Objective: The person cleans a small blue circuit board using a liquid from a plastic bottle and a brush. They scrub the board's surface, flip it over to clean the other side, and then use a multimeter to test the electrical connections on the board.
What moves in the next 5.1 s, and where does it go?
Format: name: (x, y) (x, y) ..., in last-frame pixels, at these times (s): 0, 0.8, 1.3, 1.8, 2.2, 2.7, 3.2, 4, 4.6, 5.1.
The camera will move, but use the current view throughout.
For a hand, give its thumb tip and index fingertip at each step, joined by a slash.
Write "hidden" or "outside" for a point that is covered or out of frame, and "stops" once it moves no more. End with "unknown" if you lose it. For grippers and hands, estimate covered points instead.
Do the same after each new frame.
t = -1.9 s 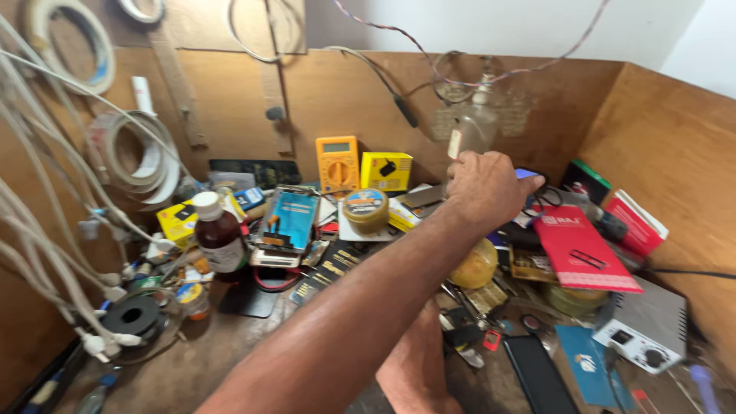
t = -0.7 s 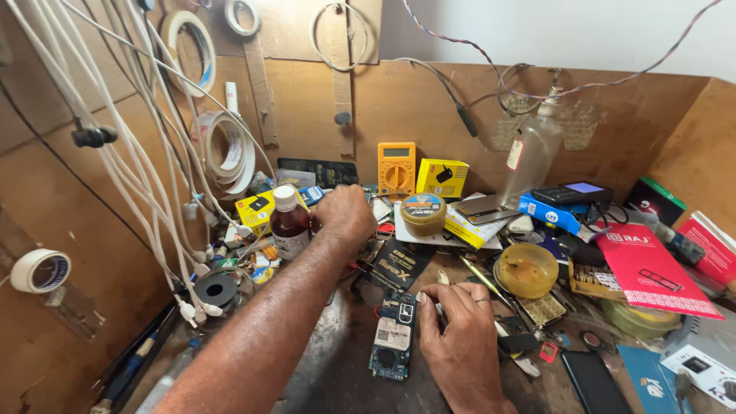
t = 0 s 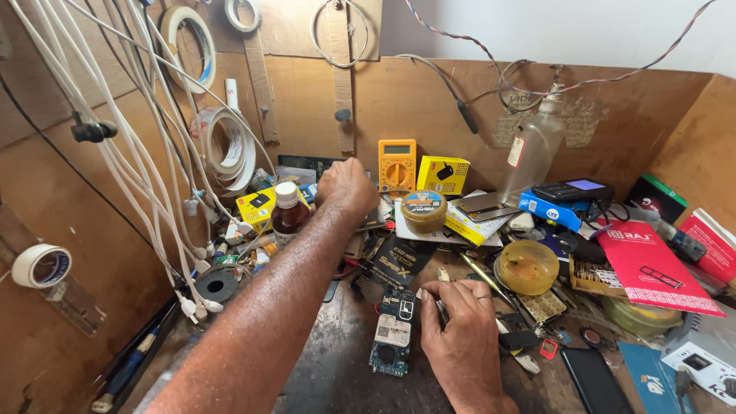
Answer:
stack of teal phone screens and parts: (370, 198) (329, 228) (343, 219) (357, 211) (368, 204) (392, 216) (463, 255) (687, 219) hidden hidden
left hand: (368, 192)/(354, 183) (375, 204)/(360, 199) (361, 203)/(337, 194) (363, 212)/(339, 201) (367, 199)/(347, 190) (420, 211)/(389, 189) (498, 241)/(465, 222) (713, 222)/(662, 189) (695, 231)/(679, 220) (688, 242)/(665, 229)
right hand: (424, 295)/(428, 291) (424, 295)/(427, 291) (423, 294)/(426, 292) (422, 297)/(426, 295) (423, 296)/(427, 294) (430, 279)/(424, 273) (509, 243)/(466, 231) (517, 297)/(508, 272) (440, 303)/(458, 281) (449, 296)/(466, 279)

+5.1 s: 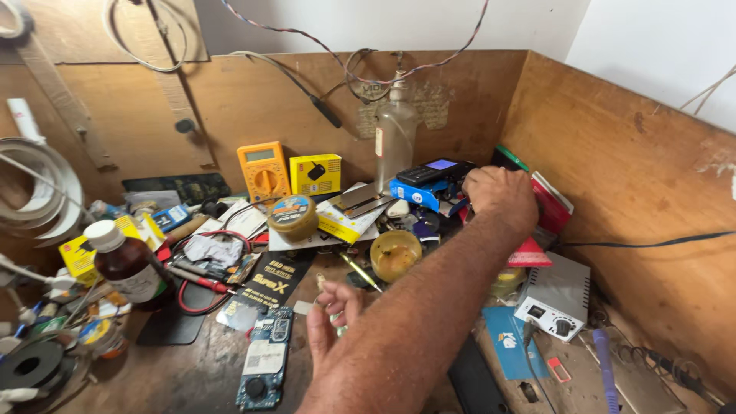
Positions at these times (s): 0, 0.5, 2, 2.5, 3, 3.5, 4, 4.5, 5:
red and black multimeter probes: (198, 276) (198, 276) (200, 266) (217, 226) (266, 254) (270, 302) (273, 275) (277, 249) (290, 240)
round flux tub with blue and orange lid: (292, 216) (292, 216) (292, 216) (292, 216) (292, 216) (294, 224) (301, 214) (309, 203) (309, 203)
left hand: (519, 200)/(503, 191) (457, 86)/(424, 88) (101, 232)/(110, 232) (121, 217)/(126, 211) (223, 191)/(212, 174) (296, 215)/(293, 202) (329, 208)/(323, 202) (246, 165)/(250, 167) (270, 190)/(270, 182)
right hand: (312, 307)/(330, 282) (361, 220)/(398, 184) (196, 291)/(209, 274) (214, 247)/(224, 242) (233, 282)/(244, 288) (236, 302)/(242, 289) (241, 302)/(247, 290) (252, 277)/(265, 281) (261, 267)/(273, 272)

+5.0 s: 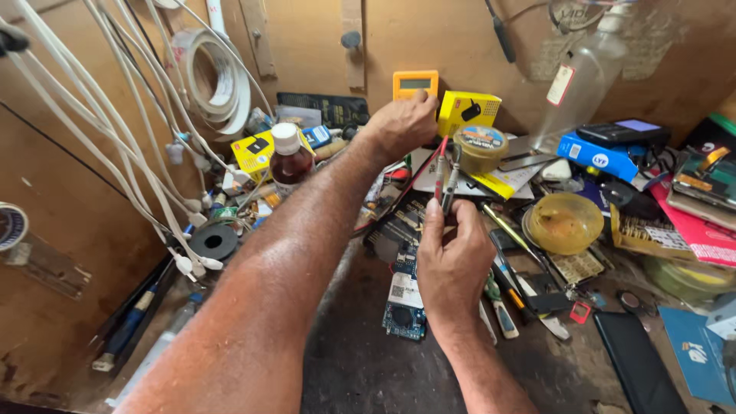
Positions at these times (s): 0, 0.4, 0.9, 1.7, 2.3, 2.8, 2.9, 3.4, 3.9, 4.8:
left hand: (419, 129)/(420, 120) (424, 122)/(422, 116) (416, 112)/(418, 115) (419, 108)/(413, 105) (419, 107)/(413, 115) (415, 109)/(409, 116) (410, 113)/(410, 113) (425, 107)/(420, 105) (416, 106)/(403, 101) (407, 122)/(411, 122)

